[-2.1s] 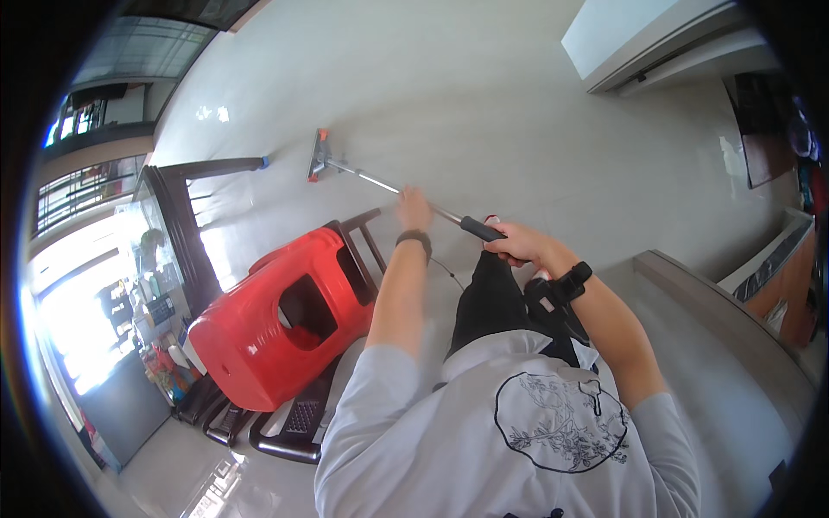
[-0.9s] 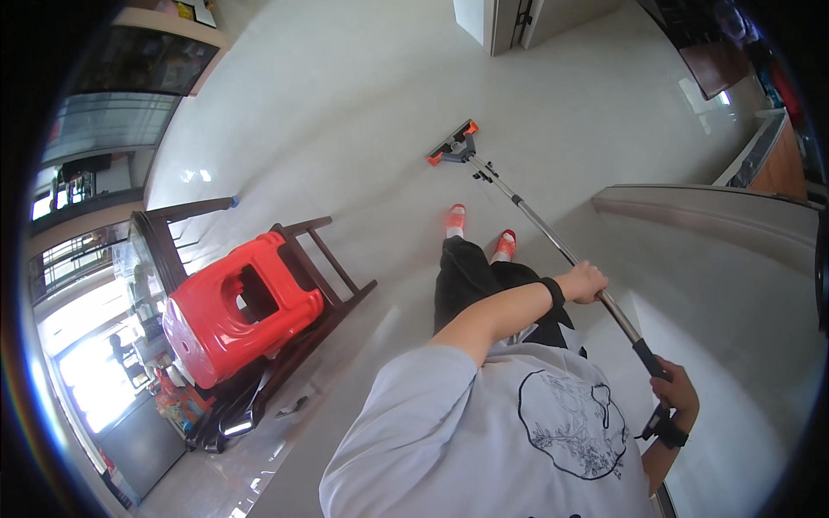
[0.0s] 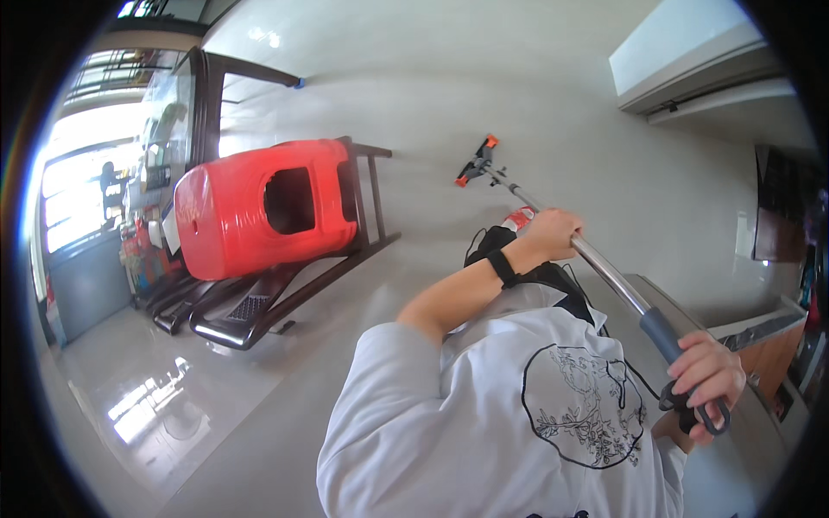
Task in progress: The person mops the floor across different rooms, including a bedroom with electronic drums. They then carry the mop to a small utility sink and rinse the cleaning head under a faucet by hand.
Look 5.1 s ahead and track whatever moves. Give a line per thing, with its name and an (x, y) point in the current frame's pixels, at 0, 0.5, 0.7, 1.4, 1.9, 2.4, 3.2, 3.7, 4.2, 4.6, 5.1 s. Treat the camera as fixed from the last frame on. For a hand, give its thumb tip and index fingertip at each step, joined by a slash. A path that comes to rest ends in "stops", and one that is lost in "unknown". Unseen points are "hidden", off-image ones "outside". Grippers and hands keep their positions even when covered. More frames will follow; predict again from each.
sponge mop with metal pole and orange-gray head: (532, 203) (516, 202) (578, 197) (743, 250) (797, 283) hidden hidden hidden hidden hidden hidden
left hand: (577, 250)/(579, 241) (510, 211)/(508, 206) (554, 209)/(554, 203) (714, 285)/(716, 281) (756, 279)/(755, 276) (809, 282)/(811, 283) unknown
right hand: (684, 452)/(694, 412) (653, 224)/(658, 238) (706, 230)/(711, 245) unknown

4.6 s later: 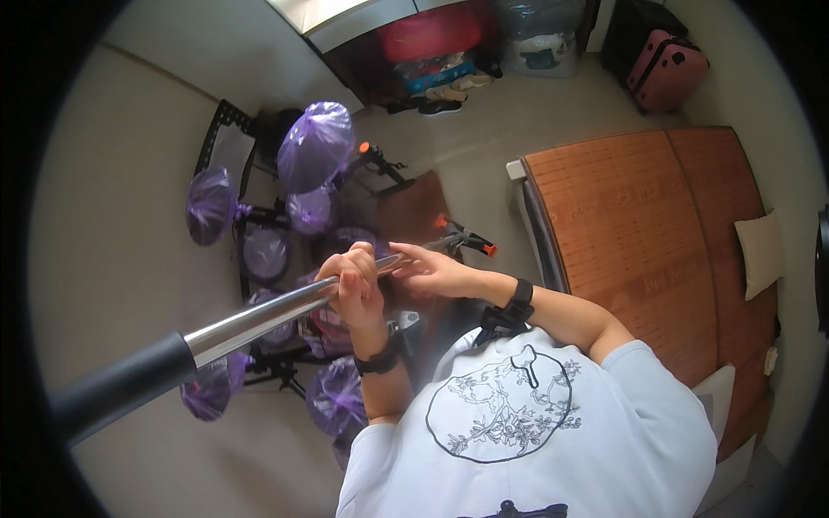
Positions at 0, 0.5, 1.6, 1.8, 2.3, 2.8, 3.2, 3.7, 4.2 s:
sponge mop with metal pole and orange-gray head: (383, 265) (338, 94) outside outside outside (651, 33) (664, 33) (652, 87) (656, 98)
left hand: (346, 273)/(358, 290) (356, 58)/(356, 77) outside outside (612, 3)/(607, 6) (658, 34)/(648, 31) (671, 62)/(664, 56) (632, 100)/(632, 99) (633, 105)/(636, 107)
right hand: (410, 282)/(393, 245) (393, 118)/(383, 110) (526, 26)/(522, 30) (558, 34)/(556, 38) (607, 28)/(608, 32) outside (671, 13)/(661, 14) (618, 61)/(621, 73) (624, 76)/(626, 87)

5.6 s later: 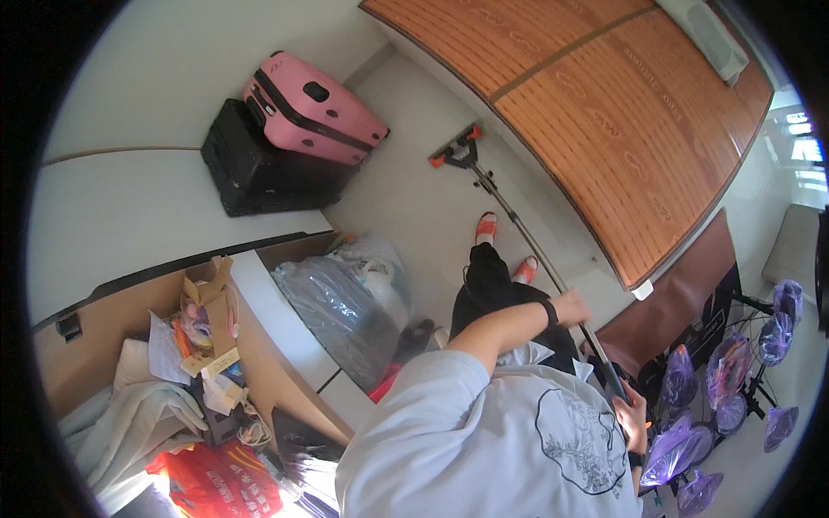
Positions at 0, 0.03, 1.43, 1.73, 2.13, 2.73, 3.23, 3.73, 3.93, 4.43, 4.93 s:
sponge mop with metal pole and orange-gray head: (535, 247) (535, 244) (529, 181) (578, 264) (554, 225) (468, 109) (522, 156) (614, 306) (622, 325) (579, 263) (493, 212)
left hand: (573, 320)/(576, 320) (570, 314)/(573, 314) (562, 229)/(563, 210) (610, 348)/(617, 340) (586, 293)/(589, 287) (487, 168)/(492, 133) (532, 208)/(554, 185) (630, 387)/(660, 382) (643, 395)/(653, 390) (608, 304)/(610, 300) (519, 251)/(525, 244)
right hand: (614, 399)/(618, 379) (610, 393)/(614, 374) (601, 294)/(597, 287) (642, 409)/(641, 396) (623, 351)/(622, 335) (526, 171)/(524, 177) (593, 242)/(589, 245) (672, 437)/(671, 428) (673, 452)/(673, 440) (654, 368)/(649, 360) (573, 311)/(569, 297)

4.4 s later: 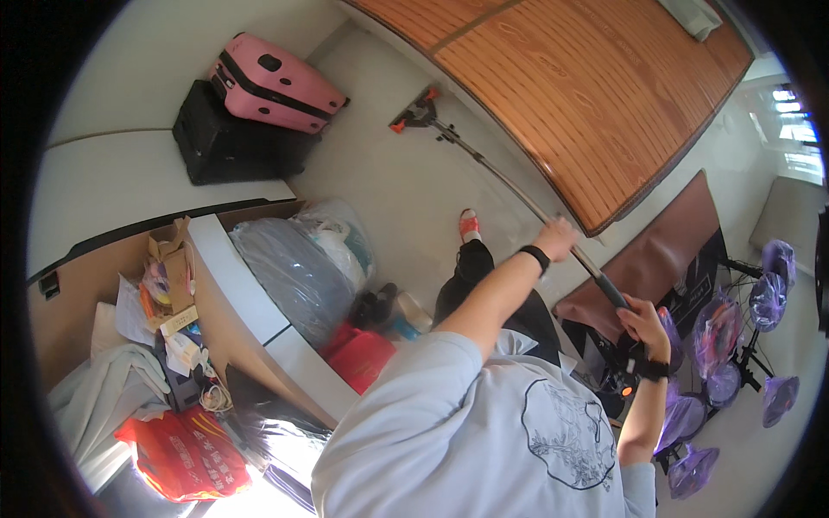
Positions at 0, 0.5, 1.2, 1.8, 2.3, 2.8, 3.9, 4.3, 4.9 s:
sponge mop with metal pole and orange-gray head: (525, 198) (425, 148) (562, 286) (497, 256) (357, 235) (375, 242) (471, 283) (390, 221) (469, 245)
left hand: (565, 246)/(567, 241) (460, 191)/(467, 184) (612, 347)/(617, 337) (545, 288)/(547, 283) (399, 245)/(402, 242) (417, 251)/(421, 243) (504, 306)/(508, 302) (421, 237)/(417, 223) (512, 289)/(512, 262)
right hand: (621, 312)/(615, 303) (511, 241)/(509, 229) (666, 408)/(664, 386) (609, 357)/(602, 336) (429, 304)/(429, 295) (459, 314)/(461, 301) (550, 382)/(548, 367) (452, 298)/(456, 292) (550, 357)/(548, 348)

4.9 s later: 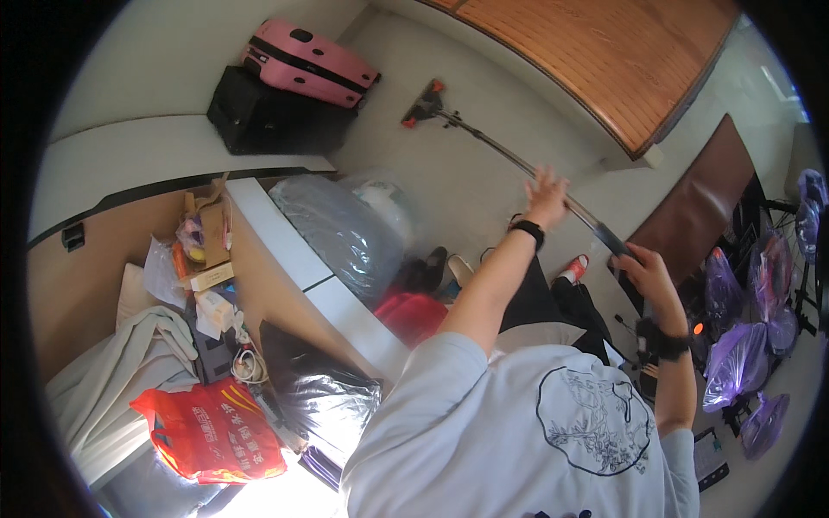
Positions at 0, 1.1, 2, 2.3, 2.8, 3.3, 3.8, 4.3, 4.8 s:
sponge mop with metal pole and orange-gray head: (516, 159) (643, 268) (489, 187) (589, 234) (630, 227) (647, 177) (616, 147) (601, 160) (586, 142)
left hand: (566, 212)/(562, 183) (670, 321)/(677, 316) (514, 212)/(518, 195) (614, 264)/(619, 252) (657, 254)/(660, 247) (621, 192)/(617, 186) (641, 160)/(636, 160) (619, 163)/(612, 159) (598, 146)/(579, 138)
right hand: (622, 259)/(617, 253) (721, 397)/(717, 380) (584, 256)/(583, 244) (687, 331)/(689, 307) (736, 315)/(733, 292) (771, 232)/(762, 202) (777, 152)/(760, 132) (738, 134)/(722, 122) (717, 113)/(701, 103)

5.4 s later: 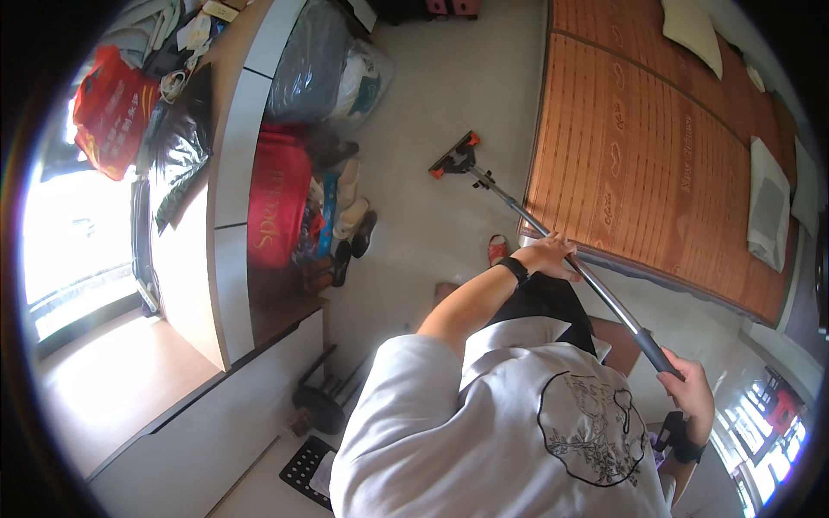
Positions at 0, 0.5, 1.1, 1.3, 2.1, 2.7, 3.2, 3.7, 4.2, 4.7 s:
sponge mop with metal pole and orange-gray head: (534, 223) (486, 227) (508, 175) (502, 180) (530, 357) (518, 404) (405, 419) (394, 358) (464, 303) (411, 327)
left hand: (579, 282)/(573, 253) (526, 249)/(523, 240) (533, 188)/(528, 186) (536, 194)/(523, 193) (553, 319)/(541, 326) (522, 332)/(523, 339) (410, 351)/(415, 357) (419, 317)/(419, 323) (518, 273)/(509, 271) (451, 307)/(437, 299)
right hand: (661, 380)/(661, 350) (650, 344)/(643, 314) (571, 356)/(567, 316) (520, 346)/(530, 308) (596, 492)/(600, 471) (612, 511)/(601, 489) outside/(505, 485) (459, 344)/(449, 335) (605, 278)/(589, 263) (500, 311)/(489, 297)

